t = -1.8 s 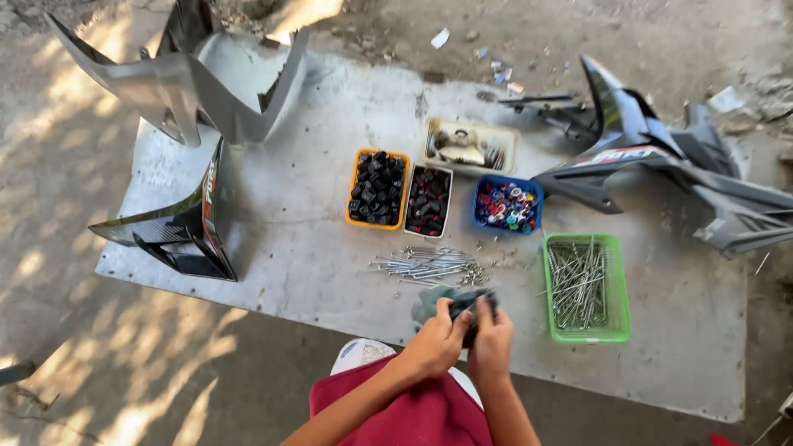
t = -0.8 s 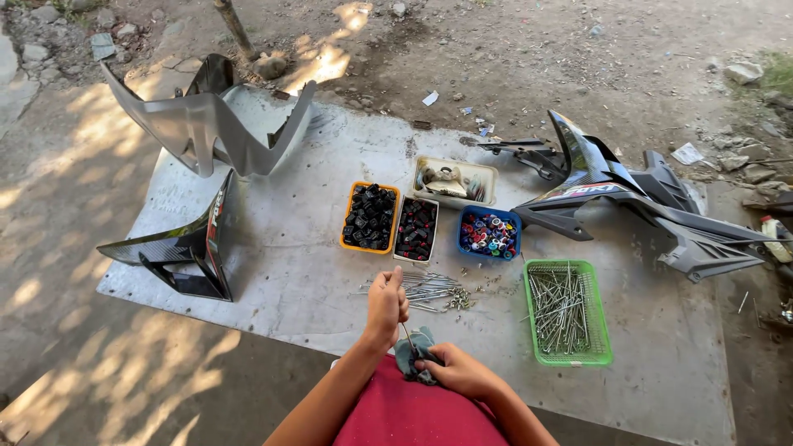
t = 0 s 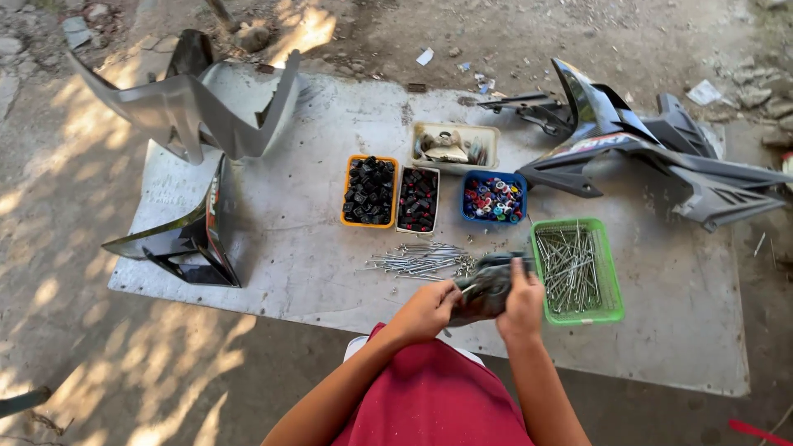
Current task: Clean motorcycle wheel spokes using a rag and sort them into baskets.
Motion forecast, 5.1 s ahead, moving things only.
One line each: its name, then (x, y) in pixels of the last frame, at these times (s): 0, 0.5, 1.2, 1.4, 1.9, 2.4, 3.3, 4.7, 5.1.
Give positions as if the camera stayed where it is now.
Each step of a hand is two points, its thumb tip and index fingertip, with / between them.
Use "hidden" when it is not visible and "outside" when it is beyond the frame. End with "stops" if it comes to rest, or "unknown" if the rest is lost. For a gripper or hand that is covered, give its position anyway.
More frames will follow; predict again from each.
blue-grey rag: (488, 290) (495, 301) (528, 267) (519, 278) (441, 249) (453, 245) (439, 275) (542, 276) (504, 272)
metal wheel spoke: (468, 289) (499, 266) hidden hidden hidden hidden hidden hidden hidden
left hand: (457, 295)/(459, 306) (484, 283)/(482, 260) (407, 256)/(408, 252) (407, 259)/(408, 256) (437, 251)/(442, 248) (434, 256)/(434, 252) (448, 196)/(456, 206) (399, 232)/(399, 223) (401, 229)/(404, 230)
right hand: (517, 256)/(510, 262) (483, 286)/(479, 291) (552, 247)/(556, 250) (537, 262)/(545, 269) (452, 258)/(448, 253) (459, 237)/(453, 240) (448, 282)/(438, 290) (556, 259)/(571, 259) (516, 261)/(526, 255)

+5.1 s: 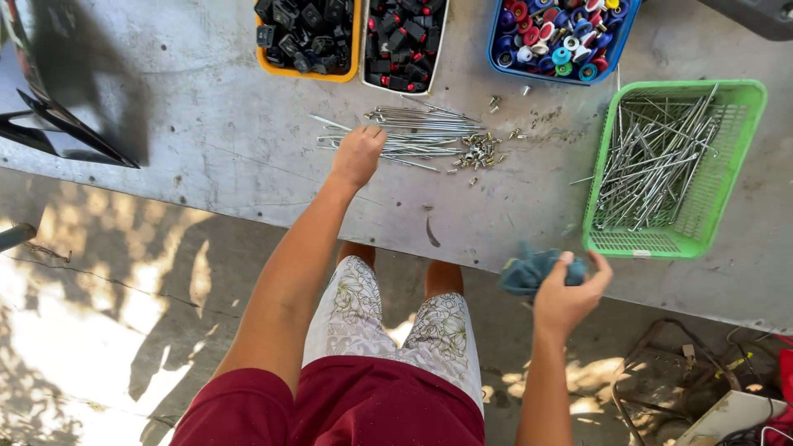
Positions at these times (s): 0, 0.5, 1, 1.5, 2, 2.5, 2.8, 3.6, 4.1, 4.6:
blue-grey rag: (535, 270) (456, 306) outside outside outside outside outside outside outside outside
small bunch of metal spokes: (353, 134) (353, 166) (372, 406) outside outside outside outside outside outside outside
left hand: (376, 140)/(381, 142) (364, 170)/(371, 185) (369, 438)/(383, 426) outside outside outside outside outside outside outside
right hand: (564, 257)/(588, 251) (497, 280)/(492, 260) outside/(369, 388) outside outside outside outside outside outside outside

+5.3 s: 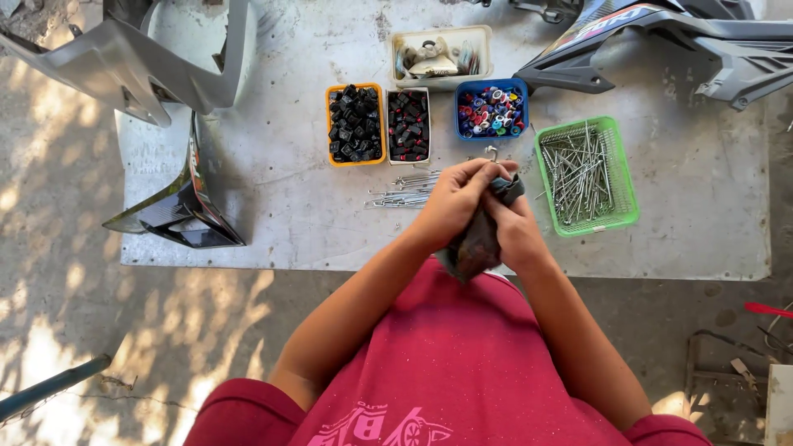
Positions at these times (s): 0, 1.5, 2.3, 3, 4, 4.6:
blue-grey rag: (481, 233) (491, 209) (481, 233) (540, 202) (477, 217) (453, 209)
small bunch of metal spokes: (491, 173) (484, 171) (476, 160) (542, 169) hidden hidden
small bunch of metal spokes: hidden hidden hidden hidden (396, 179) (457, 180)
left hand: (498, 167)/(513, 181) (468, 209)/(476, 214) (454, 189)/(466, 193) (402, 214)/(398, 208) (397, 186)/(400, 184) (443, 206)/(448, 210)
right hand: (486, 194)/(478, 189) (527, 157)/(493, 137) (465, 191)/(473, 211) (546, 186)/(542, 182) (480, 206)/(488, 197) (454, 197)/(446, 193)

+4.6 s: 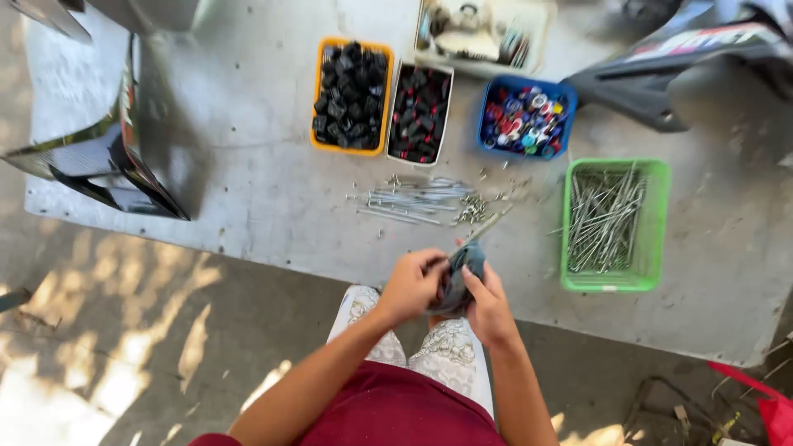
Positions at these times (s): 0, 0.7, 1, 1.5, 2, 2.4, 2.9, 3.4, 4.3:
blue-grey rag: (458, 278) (484, 341) (540, 356) (551, 358) (546, 347) (503, 403) outside (475, 425) (553, 402)
small bunch of metal spokes: (473, 238) (522, 294) (523, 363) (550, 364) (528, 371) (587, 337) (503, 341) (512, 309) hidden
left hand: (447, 266)/(452, 274) (468, 348)/(495, 362) (490, 388)/(495, 441) (504, 400)/outside (511, 416)/outside (507, 393)/(496, 432) (546, 291)/(572, 344) (540, 244)/(571, 298) (532, 379)/(586, 329)
right hand: (464, 262)/(455, 251) (502, 322)/(484, 312) (597, 304)/(568, 295) (617, 311)/(581, 306) (585, 303)/(557, 300) (550, 342)/(527, 363) (479, 403)/(458, 438) (496, 385)/(475, 414) (610, 331)/(557, 326)

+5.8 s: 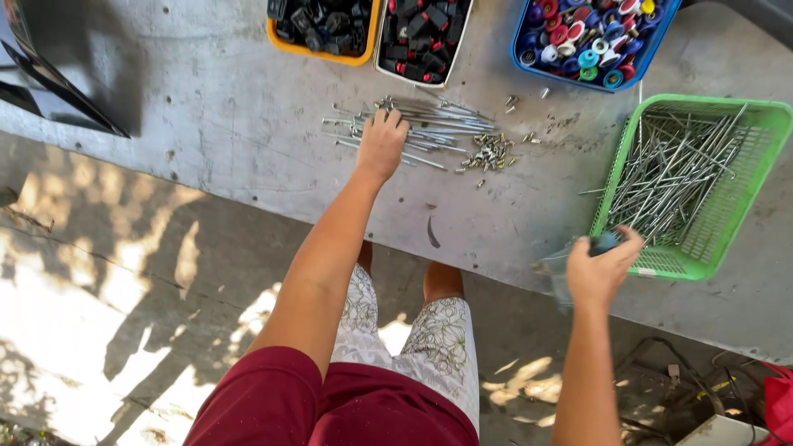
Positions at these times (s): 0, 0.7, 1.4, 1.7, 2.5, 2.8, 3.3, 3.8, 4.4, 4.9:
blue-grey rag: (577, 261) (476, 286) (422, 417) (441, 439) outside outside outside outside outside outside
small bunch of metal spokes: (392, 116) (384, 179) (294, 417) (293, 422) outside outside outside outside outside (511, 370)
left hand: (397, 133)/(402, 129) (390, 183)/(392, 179) (295, 438)/(320, 433) (300, 438)/(330, 418) outside outside outside outside outside (535, 307)/(548, 336)
right hand: (583, 242)/(619, 227) (476, 281)/(499, 254) outside/(475, 404) outside/(505, 413) outside outside outside outside outside (504, 427)/(467, 442)

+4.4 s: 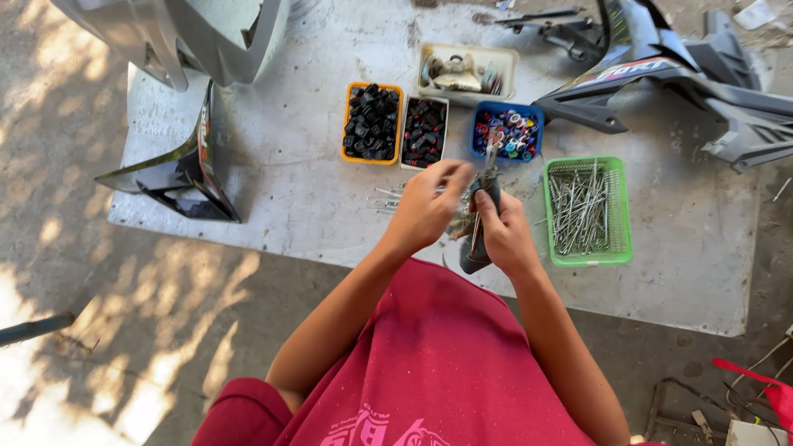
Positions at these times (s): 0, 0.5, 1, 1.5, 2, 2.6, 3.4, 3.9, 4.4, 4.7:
blue-grey rag: (477, 228) (469, 261) (514, 287) (494, 258) (462, 253) (464, 233) (471, 250) (480, 247) (480, 243) (511, 191)
small bunch of metal spokes: (482, 198) (480, 197) (534, 194) hidden hidden hidden hidden hidden hidden hidden
small bunch of metal spokes: hidden hidden hidden hidden (410, 189) (431, 187) (479, 210) (488, 193) (483, 198) (491, 198)
left hand: (469, 168)/(473, 171) (480, 163)/(488, 173) (526, 179)/(530, 183) (443, 193)/(442, 189) (413, 194)/(414, 195) (430, 191)/(435, 192) (462, 249)/(461, 275) (470, 234)/(464, 264) (470, 234)/(462, 265) (462, 214)/(478, 206)
right hand: (479, 193)/(470, 213) (485, 228)/(471, 249) (516, 257)/(516, 258) (501, 224)/(506, 236) (477, 237)/(471, 234) (478, 224)/(485, 209) (461, 236)/(459, 240) (468, 211)/(464, 224) (479, 198)/(475, 215) (557, 146)/(538, 153)

